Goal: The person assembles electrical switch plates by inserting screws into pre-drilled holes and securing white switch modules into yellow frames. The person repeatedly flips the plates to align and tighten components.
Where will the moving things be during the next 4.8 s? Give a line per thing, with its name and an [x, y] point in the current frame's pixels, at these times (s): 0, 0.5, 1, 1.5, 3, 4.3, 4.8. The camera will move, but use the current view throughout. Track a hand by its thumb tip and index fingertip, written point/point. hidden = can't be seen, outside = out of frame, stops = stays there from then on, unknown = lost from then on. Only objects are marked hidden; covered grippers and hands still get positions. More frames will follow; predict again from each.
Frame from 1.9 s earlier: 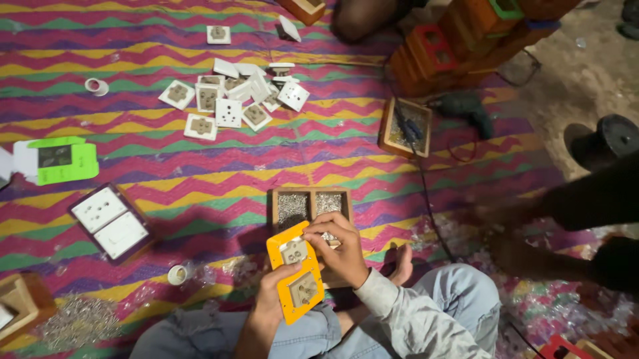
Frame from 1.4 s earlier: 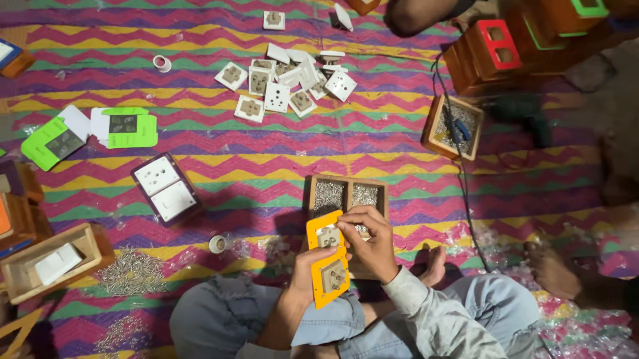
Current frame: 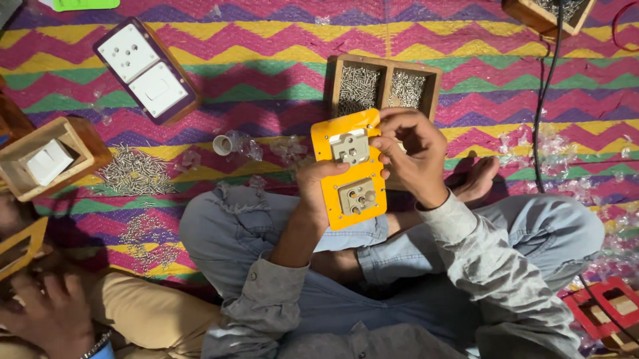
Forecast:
yellow switch plate with white modules: [349, 170] [347, 169] [349, 169] [348, 169] [336, 153] [366, 167] [370, 165]
left hand: [338, 164]/[370, 136] [338, 166]/[372, 139] [339, 165]/[370, 134] [340, 164]/[370, 142] [325, 126]/[315, 115] [370, 144]/[356, 124] [372, 147]/[360, 126]
right hand: [379, 138]/[386, 129] [376, 141]/[372, 129] [377, 138]/[378, 134] [379, 138]/[383, 121] [364, 107]/[363, 99] [408, 141]/[406, 137] [399, 145]/[403, 139]

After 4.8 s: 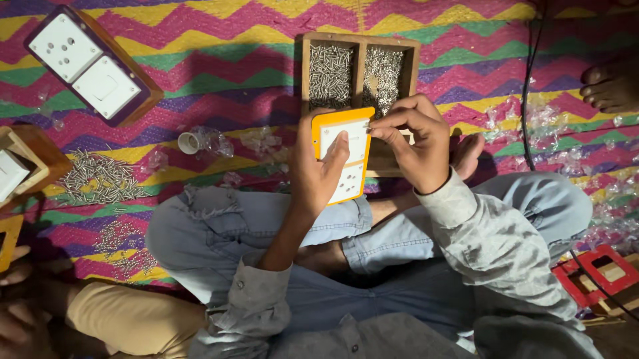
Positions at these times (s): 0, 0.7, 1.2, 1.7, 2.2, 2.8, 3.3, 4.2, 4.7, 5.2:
yellow switch plate with white modules: [343, 156] [348, 144] [348, 154] [339, 151] [345, 141] [341, 146] [334, 145] [336, 151] stops
left hand: [345, 135]/[329, 114] [355, 142]/[340, 113] [353, 145]/[337, 120] [330, 121]/[308, 96] [379, 157]/[355, 110] [337, 140]/[333, 101] [326, 136]/[330, 96] [326, 134]/[343, 100] [319, 134]/[341, 103] [313, 136]/[336, 102]
right hand: [373, 131]/[377, 124] [376, 129]/[381, 124] [374, 130]/[385, 108] [366, 134]/[363, 138] [365, 134]/[364, 138] [384, 97]/[386, 78] [380, 91]/[375, 89] [357, 111]/[357, 99] [363, 116]/[356, 101] [366, 112]/[359, 102]

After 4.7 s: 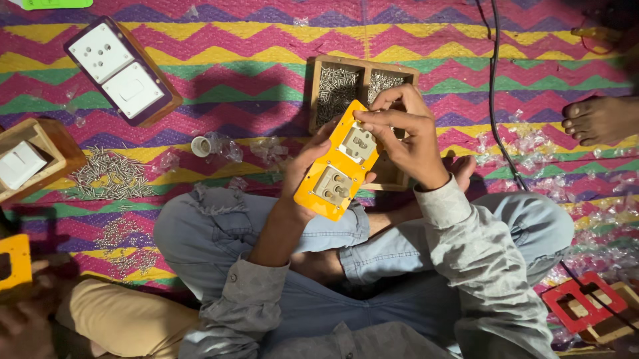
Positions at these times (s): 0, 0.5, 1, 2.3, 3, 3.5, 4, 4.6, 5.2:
yellow switch plate with white modules: [340, 162] [337, 160] [361, 148] hidden [332, 133] [357, 154] [359, 156] stops
left hand: [325, 142]/[346, 116] [320, 142]/[342, 114] [364, 170]/[367, 130] unknown
right hand: [366, 128]/[361, 114] [369, 125]/[363, 115] [386, 106]/[346, 114] [327, 103]/[322, 97] [407, 114]/[402, 101] [414, 107]/[410, 100] [395, 115]/[392, 111] [393, 113]/[391, 108] [393, 111]/[390, 105]

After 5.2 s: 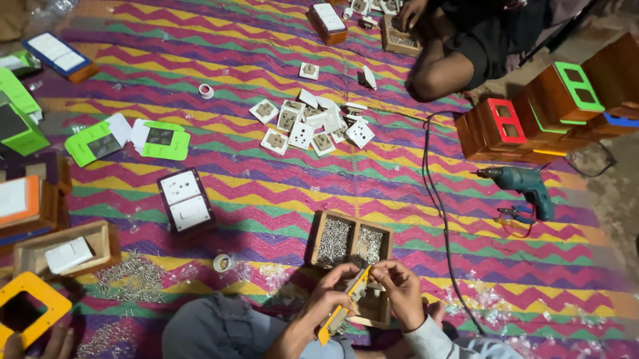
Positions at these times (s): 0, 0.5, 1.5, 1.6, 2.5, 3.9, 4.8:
yellow switch plate with white modules: [344, 304] [345, 305] [342, 303] [341, 302] [342, 308] [345, 316] [346, 319]
left hand: [348, 303]/[357, 272] [349, 306]/[360, 275] [348, 306]/[353, 274] [349, 304]/[354, 273] [346, 311]/[349, 275] [349, 316]/[355, 280] [350, 317]/[357, 283]
right hand: [373, 265]/[372, 261] [373, 264]/[372, 261] [367, 281]/[367, 280] [364, 279]/[365, 277] [360, 281]/[363, 276] [365, 276]/[361, 269] [369, 272]/[361, 266]

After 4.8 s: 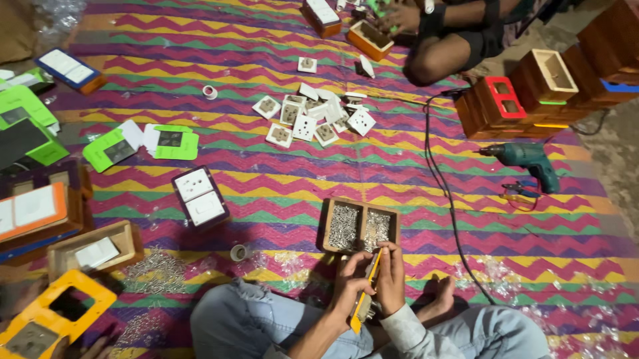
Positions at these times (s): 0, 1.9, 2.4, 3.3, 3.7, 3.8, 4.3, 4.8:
yellow switch plate with white modules: [366, 290] hidden [367, 271] [362, 284] [366, 281] [369, 282] [380, 269] [378, 285]
small open wooden switch box: [381, 279] [381, 279] [381, 279] [381, 279] [381, 279] [381, 279] [380, 285] [379, 292]
left hand: [370, 288]/[374, 256] [385, 241]/[394, 215] [370, 278]/[378, 238] [366, 279]/[371, 247] [371, 288]/[373, 252] [373, 296]/[379, 259] [369, 299]/[367, 247] [361, 298]/[370, 258]
right hand: [384, 245]/[377, 241] [379, 208]/[369, 203] [378, 238]/[368, 232] [377, 244]/[371, 236] [395, 234]/[373, 236] [397, 240]/[380, 236] [409, 263]/[402, 256] [390, 321]/[406, 267]

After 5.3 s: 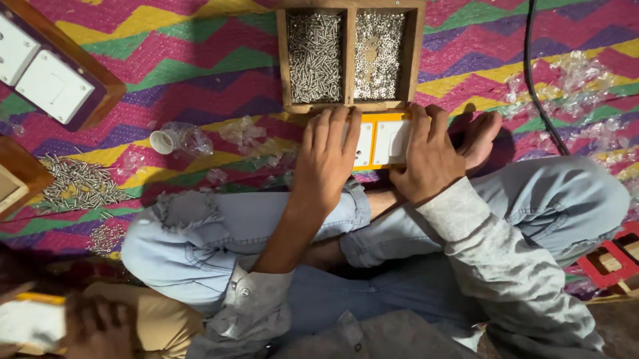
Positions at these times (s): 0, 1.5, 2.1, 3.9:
yellow switch plate with white modules: [373, 141] [370, 129] [352, 134] hidden
small open wooden switch box: [373, 150] hidden [352, 150] hidden
left hand: [345, 142]/[352, 108] [323, 137]/[314, 110] [323, 167]/[326, 114] unknown
right hand: [395, 166]/[419, 104] [387, 142]/[416, 96] [376, 169]/[389, 107] [349, 185]/[355, 132]

